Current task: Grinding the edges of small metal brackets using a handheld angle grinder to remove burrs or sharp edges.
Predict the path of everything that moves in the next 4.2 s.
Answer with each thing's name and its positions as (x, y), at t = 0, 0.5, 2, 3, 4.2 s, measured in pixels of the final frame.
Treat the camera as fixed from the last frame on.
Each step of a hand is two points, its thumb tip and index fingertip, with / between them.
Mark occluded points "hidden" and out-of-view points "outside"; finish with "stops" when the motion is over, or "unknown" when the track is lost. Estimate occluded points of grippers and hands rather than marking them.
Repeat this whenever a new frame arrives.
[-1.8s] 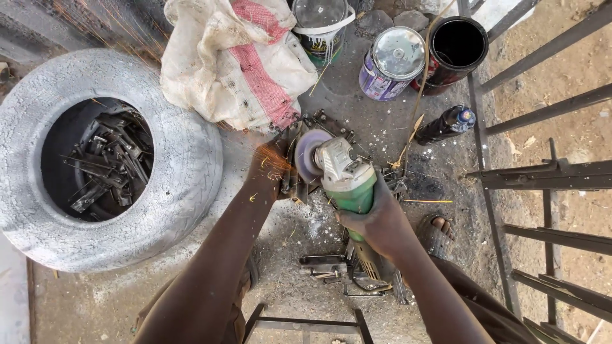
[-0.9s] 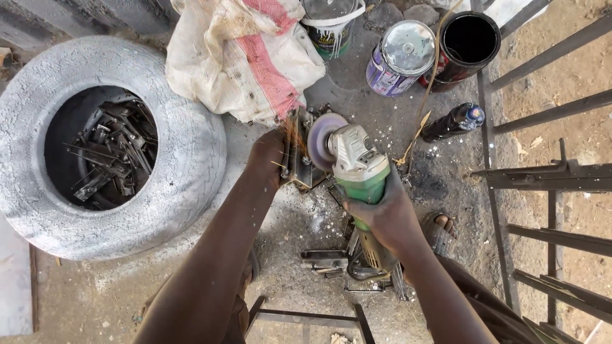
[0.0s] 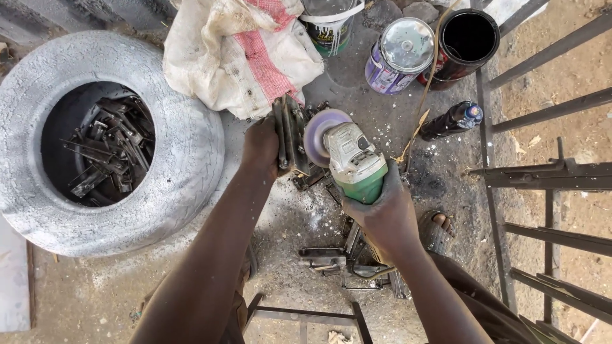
green angle grinder: (361, 180) (361, 180) (360, 183) (405, 162) (399, 165)
small metal bracket: (289, 135) (285, 128) (285, 120) (318, 156) (320, 168)
left hand: (280, 122)/(293, 127) (269, 112)/(286, 113) (270, 102)/(270, 111) (323, 154)/(325, 136) (327, 168)/(334, 146)
right hand: (339, 200)/(369, 163) (339, 204)/(364, 164) (348, 208)/(374, 182) (384, 186)/(421, 160) (379, 184)/(409, 158)

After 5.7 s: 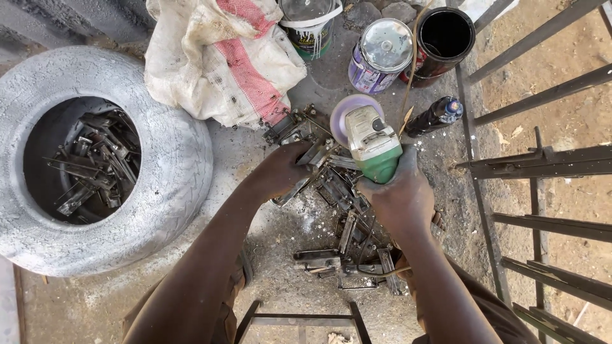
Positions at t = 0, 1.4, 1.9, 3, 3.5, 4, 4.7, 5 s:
green angle grinder: (379, 162) (343, 184) (343, 186) (343, 186) (352, 181) (382, 163) (373, 165) (393, 161)
small metal bracket: (305, 170) (267, 129) (264, 126) (260, 122) (261, 120) (297, 152) (301, 178) (300, 153)
left hand: (310, 170)/(317, 148) (268, 119)/(260, 122) (265, 114)/(257, 120) (263, 110)/(259, 115) (259, 104)/(262, 106) (276, 115)/(294, 136) (309, 123)/(319, 143) (298, 122)/(310, 132)
right hand: (359, 180)/(393, 154) (330, 207)/(357, 183) (332, 213)/(354, 183) (331, 210)/(357, 178) (336, 204)/(361, 179) (361, 186)/(391, 153) (353, 191)/(381, 158) (370, 184)/(403, 159)

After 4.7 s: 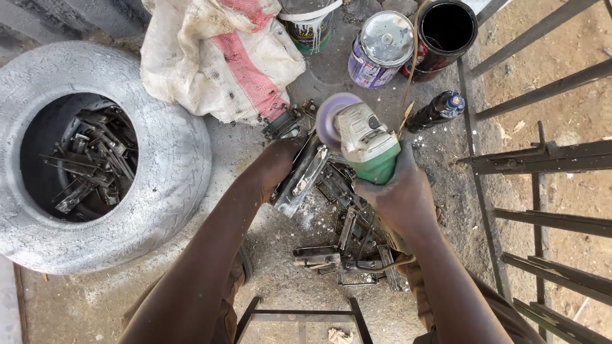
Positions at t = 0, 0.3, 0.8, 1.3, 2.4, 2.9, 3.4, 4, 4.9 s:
green angle grinder: (375, 161) (395, 156) (356, 180) (354, 183) (349, 189) (347, 188) (349, 188) (333, 190) (371, 167)
small metal bracket: (301, 174) (300, 148) (290, 130) (289, 122) (274, 116) (265, 112) (251, 115) (252, 125) (287, 150)
left hand: (309, 117)/(320, 138) (297, 116)/(310, 127) (275, 99)/(290, 98) (274, 99)/(279, 98) (249, 99)/(253, 93) (235, 96)/(241, 89) (217, 95)/(224, 98) (232, 104)/(234, 112) (292, 155)/(287, 148)
right hand: (354, 187)/(383, 153) (372, 179)/(405, 154) (331, 198)/(346, 176) (348, 199)/(341, 186) (329, 200)/(336, 191) (324, 204)/(343, 187) (323, 203)/(347, 187) (325, 215)/(348, 187) (346, 183)/(375, 166)

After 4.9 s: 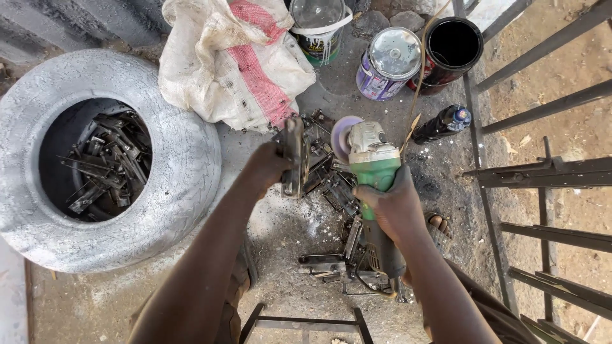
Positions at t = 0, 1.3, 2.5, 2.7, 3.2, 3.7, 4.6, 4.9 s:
green angle grinder: (377, 176) (360, 181) (386, 172) (387, 171) (375, 176) (377, 178) (387, 171) (391, 171)
small metal bracket: (295, 158) (311, 143) (315, 154) (318, 155) (318, 170) (302, 143) (307, 157) (299, 142)
left hand: (300, 163)/(295, 156) (292, 129)/(305, 151) (298, 128)/(294, 171) (306, 134)/(295, 175) (317, 145)/(302, 162) (282, 114)/(276, 130) (288, 127)/(295, 142) (296, 115)/(302, 127)
right hand: (353, 191)/(381, 175) (342, 201)/(373, 178) (372, 193)/(400, 174) (372, 195)/(402, 172) (366, 199)/(390, 174) (367, 203)/(390, 178) (362, 190)/(393, 163) (367, 191)/(397, 166)

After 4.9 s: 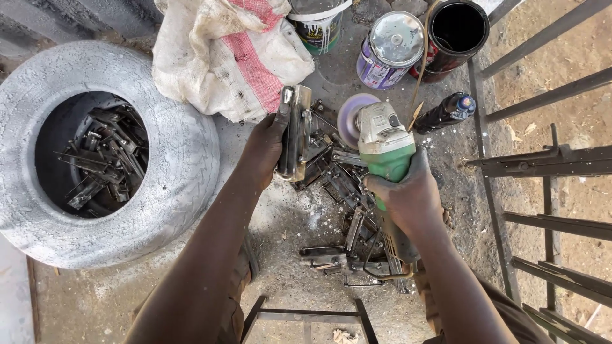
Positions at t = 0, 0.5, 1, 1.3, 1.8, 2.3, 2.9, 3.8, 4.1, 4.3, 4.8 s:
green angle grinder: (389, 161) (360, 174) (350, 183) (378, 166) (395, 161) (392, 158) (390, 163) (391, 164) (386, 166) (387, 166) (394, 177)
small metal bracket: (294, 133) (270, 116) (262, 113) (276, 131) (290, 158) (273, 149) (311, 133) (249, 130) (165, 150) (99, 165) (99, 165)
left hand: (290, 104)/(297, 117) (265, 102)/(264, 112) (255, 101)/(256, 103) (269, 105)/(272, 112) (270, 167)/(274, 175) (270, 149)/(261, 135) (305, 137)/(302, 126) (242, 133)/(231, 127) (97, 126)/(53, 110) (206, 124)/(189, 110) (300, 209)/(298, 205)
right hand: (364, 182)/(396, 156) (347, 199)/(372, 171) (343, 209)/(364, 182) (361, 192)/(389, 168) (371, 181)/(405, 158) (369, 180)/(402, 160) (364, 176)/(389, 163) (362, 170)/(391, 156) (362, 178)/(385, 154) (354, 175)/(385, 163) (358, 184)/(388, 171)

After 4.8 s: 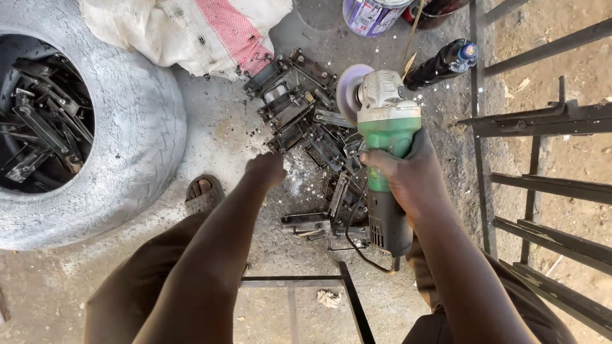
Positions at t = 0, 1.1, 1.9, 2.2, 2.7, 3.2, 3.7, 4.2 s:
green angle grinder: (389, 139) (413, 130) (317, 138) (324, 131) (321, 136) (319, 136) (318, 142) (325, 139)
small metal bracket: hidden (257, 75) (202, 70) (237, 97) (243, 103) (246, 109) (247, 108) (251, 107)
left hand: (281, 174)/(278, 169) (264, 86)/(258, 108) (163, 31)/(193, 44) (222, 67)/(236, 70) (235, 70)/(246, 76) stops
right hand: (347, 148)/(381, 132) (381, 150)/(402, 121) (289, 160)/(310, 122) (288, 158)/(324, 117) (292, 168)/(320, 124) (299, 167)/(320, 120) (304, 177)/(320, 131) (311, 177)/(328, 128)

